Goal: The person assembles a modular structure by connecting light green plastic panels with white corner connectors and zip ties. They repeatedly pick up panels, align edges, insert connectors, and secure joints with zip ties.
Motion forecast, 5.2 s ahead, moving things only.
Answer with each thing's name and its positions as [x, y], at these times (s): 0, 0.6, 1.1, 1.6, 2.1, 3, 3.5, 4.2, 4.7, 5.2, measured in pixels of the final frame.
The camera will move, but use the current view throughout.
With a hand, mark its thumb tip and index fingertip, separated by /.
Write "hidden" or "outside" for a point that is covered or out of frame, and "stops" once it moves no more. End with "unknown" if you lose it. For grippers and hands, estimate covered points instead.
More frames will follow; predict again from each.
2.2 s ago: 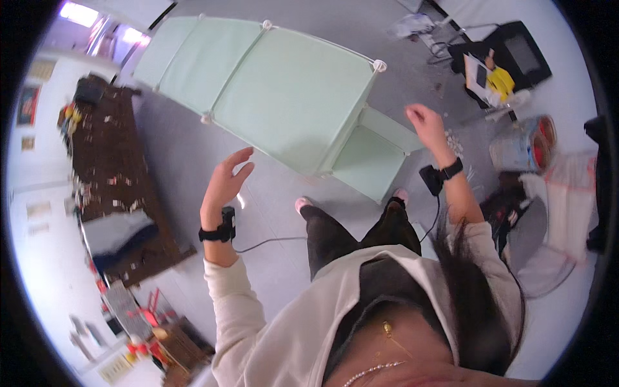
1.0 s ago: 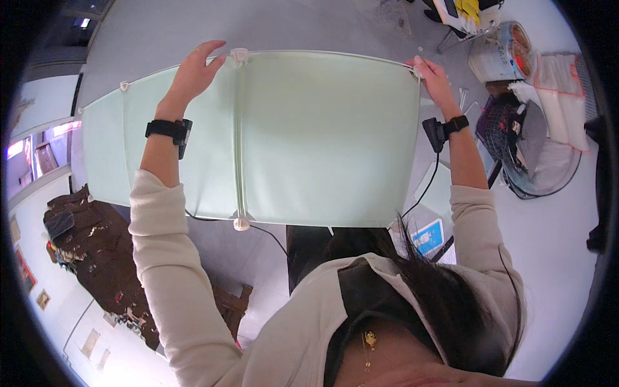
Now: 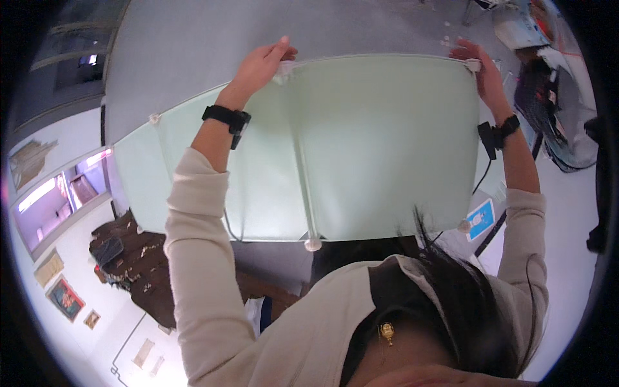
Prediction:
light green modular cabinet assembly: [309, 155] [324, 158] [304, 164] [305, 160] [310, 153] [293, 136] [301, 128] [294, 138] [286, 155] [289, 155]
left hand: [284, 42]/[292, 51] [296, 38]/[308, 54] [297, 38]/[314, 54] [302, 41]/[308, 50] [310, 45]/[312, 40] [312, 51]/[309, 57] [306, 53]/[315, 49] [275, 231]/[277, 210] [310, 232]/[293, 198] [306, 222]/[293, 193]
right hand: [477, 47]/[458, 42] [464, 57]/[451, 58] [467, 57]/[458, 61] [471, 42]/[462, 41] [364, 252]/[367, 241] [310, 233]/[311, 226] [307, 226]/[308, 223] [484, 196]/[473, 178] [472, 181]/[460, 168] [464, 185]/[459, 172]

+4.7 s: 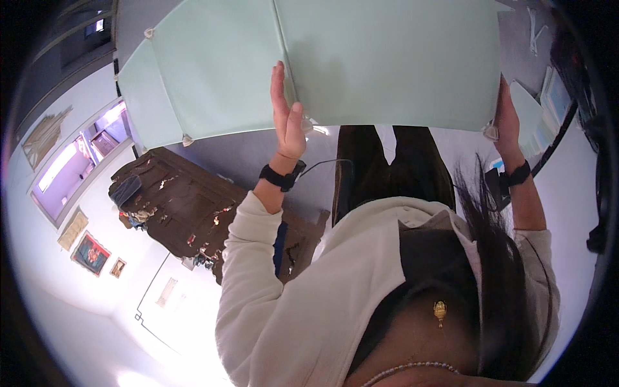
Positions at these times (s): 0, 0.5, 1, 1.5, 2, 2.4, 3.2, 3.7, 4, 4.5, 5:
light green modular cabinet assembly: [300, 63] [304, 65] [303, 39] [297, 17] stops
light green square plastic panel: [527, 111] [527, 111] [527, 111] [527, 111] [527, 111] [527, 111] [509, 113] [536, 123] [540, 134] [534, 98] [518, 62]
left hand: [299, 105]/[281, 69] [298, 98]/[286, 70] [293, 94]/[284, 65] [311, 120]/[295, 101] [496, 177]/[500, 170] [504, 157]/[500, 149] [454, 108]/[449, 106] [505, 115]/[500, 116] [512, 98]/[514, 107] [508, 110]/[502, 102] [512, 103]/[508, 97]
right hand: [508, 86]/[493, 74] [498, 90]/[492, 79] [494, 77]/[479, 63] [498, 155]/[490, 149] [501, 177]/[499, 173] [523, 171]/[519, 170] [498, 136]/[498, 134] [524, 151]/[525, 151] [559, 145]/[560, 145] [575, 94]/[567, 84] [567, 71]/[562, 62]

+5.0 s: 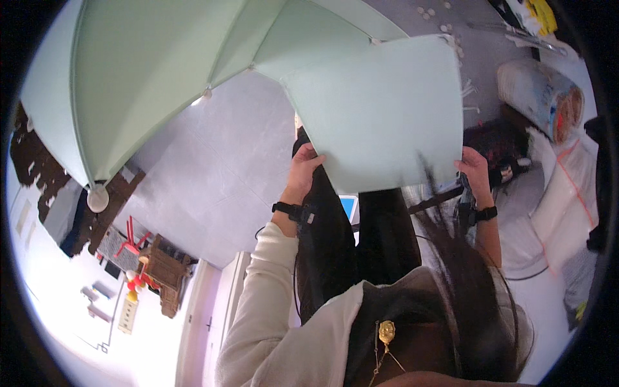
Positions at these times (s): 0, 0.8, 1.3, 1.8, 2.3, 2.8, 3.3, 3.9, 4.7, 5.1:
light green square plastic panel: [382, 114] [388, 131] [384, 117] [383, 111] [380, 103] [378, 98] [377, 95] [376, 95] [368, 93] [363, 85]
left hand: [322, 155]/[322, 146] [339, 153]/[338, 147] [345, 157]/[347, 152] [343, 153]/[345, 148] [339, 148]/[340, 144] [340, 142]/[343, 139] [338, 141]/[341, 138] [336, 139]/[339, 136] [330, 140]/[331, 139] [323, 138]/[326, 138]
right hand: [457, 164]/[456, 150] [445, 131]/[440, 126] [431, 99]/[430, 91] [428, 89]/[426, 80] [422, 74]/[419, 65] [418, 59]/[416, 55] [416, 53]/[418, 57] [411, 49]/[413, 53] [406, 50]/[408, 52] [395, 49]/[396, 54]

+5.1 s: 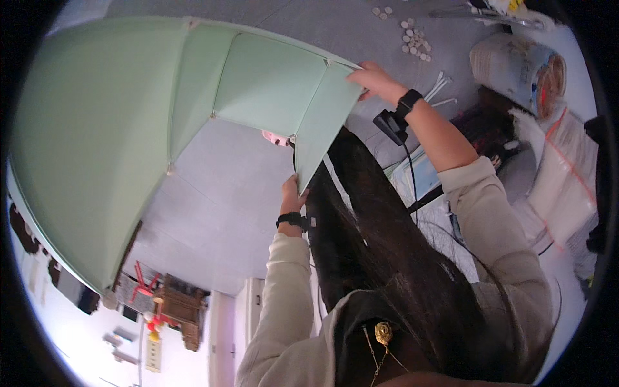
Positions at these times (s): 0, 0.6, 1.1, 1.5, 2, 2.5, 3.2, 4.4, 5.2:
light green square plastic panel: [323, 118] [326, 125] [315, 139] [318, 134] [325, 104] [334, 110] [363, 119] [328, 97] [328, 97]
left hand: [296, 176]/[299, 174] [283, 178]/[299, 174] [285, 178]/[295, 174] [301, 175]/[296, 178] [289, 160]/[295, 163] [300, 162]/[311, 158] [287, 123]/[295, 116] [270, 161]/[271, 153] [347, 82]/[336, 69]
right hand: [348, 75]/[350, 78] [371, 74]/[360, 63] [337, 63]/[333, 67] [335, 59]/[333, 65] [350, 46]/[347, 45] [362, 41]/[361, 43] [367, 52]/[384, 36] [420, 78]/[414, 72] [418, 69]/[417, 69]

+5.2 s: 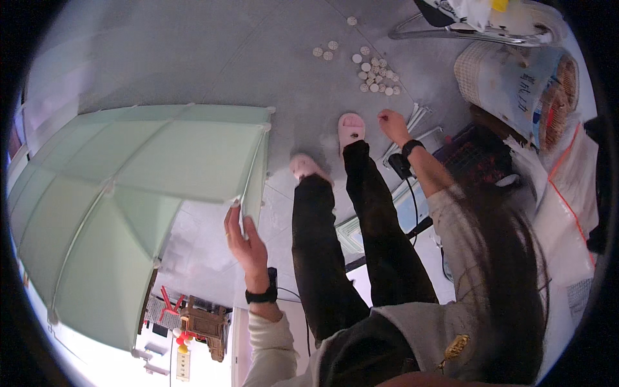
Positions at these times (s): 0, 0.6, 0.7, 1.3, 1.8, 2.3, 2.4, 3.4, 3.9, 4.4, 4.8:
light green modular cabinet assembly: [121, 203] [130, 198] [129, 197] [141, 223] [142, 242] [149, 247] [151, 248] [209, 239] [217, 239] [202, 241] [200, 228]
light green square plastic panel: [256, 184] [258, 179] [261, 179] [258, 221] [263, 212] [265, 210] [264, 211] [266, 214] [267, 211] [262, 217] [255, 217]
white round corner connector: hidden hidden hidden [280, 180] [268, 180] [269, 179] [266, 181] [264, 174] [260, 176] [261, 178] [263, 185]
left hand: [250, 220]/[238, 207] [244, 229]/[241, 219] [246, 227]/[244, 218] [260, 202]/[252, 196] [263, 201]/[257, 193] [267, 203]/[261, 194] [267, 203]/[260, 195] [266, 201]/[263, 199] [265, 193]/[265, 191] [266, 194]/[265, 188] [263, 237]/[250, 235]
right hand: [381, 118]/[381, 117] [366, 97]/[371, 87] [366, 98]/[373, 89] [269, 197]/[276, 176] [261, 198]/[260, 177] [260, 198]/[263, 180] [257, 198]/[261, 182] [255, 183]/[261, 168] [254, 182]/[259, 168] [259, 188]/[262, 171] [216, 172]/[234, 154]

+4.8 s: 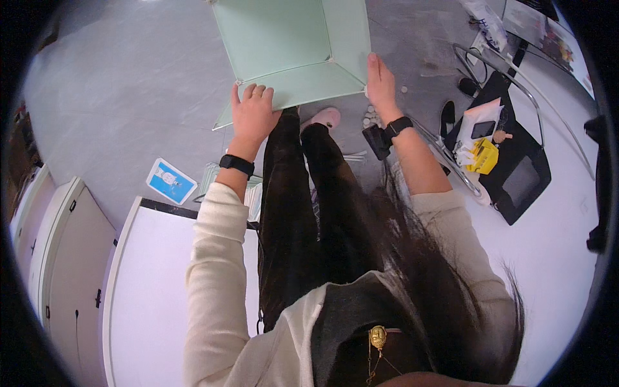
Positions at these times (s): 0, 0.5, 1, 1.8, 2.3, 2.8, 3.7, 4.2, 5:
light green modular cabinet assembly: [276, 34] outside outside hidden outside outside outside outside outside
light green square plastic panel: [295, 87] [291, 86] [312, 89] stops
white round corner connector: [368, 91] [364, 91] [361, 91] [356, 96] [365, 94] [361, 98] [357, 100] hidden hidden
left hand: [277, 105]/[273, 91] [273, 111]/[272, 105] [321, 9]/[303, 9] outside outside outside outside outside outside
right hand: [379, 55]/[369, 58] [369, 59]/[366, 69] [399, 73]/[370, 67] [376, 84]/[361, 73] [384, 85]/[366, 71] [378, 87]/[361, 77] [384, 91]/[359, 87] [379, 74]/[365, 70] [363, 72]/[359, 76]

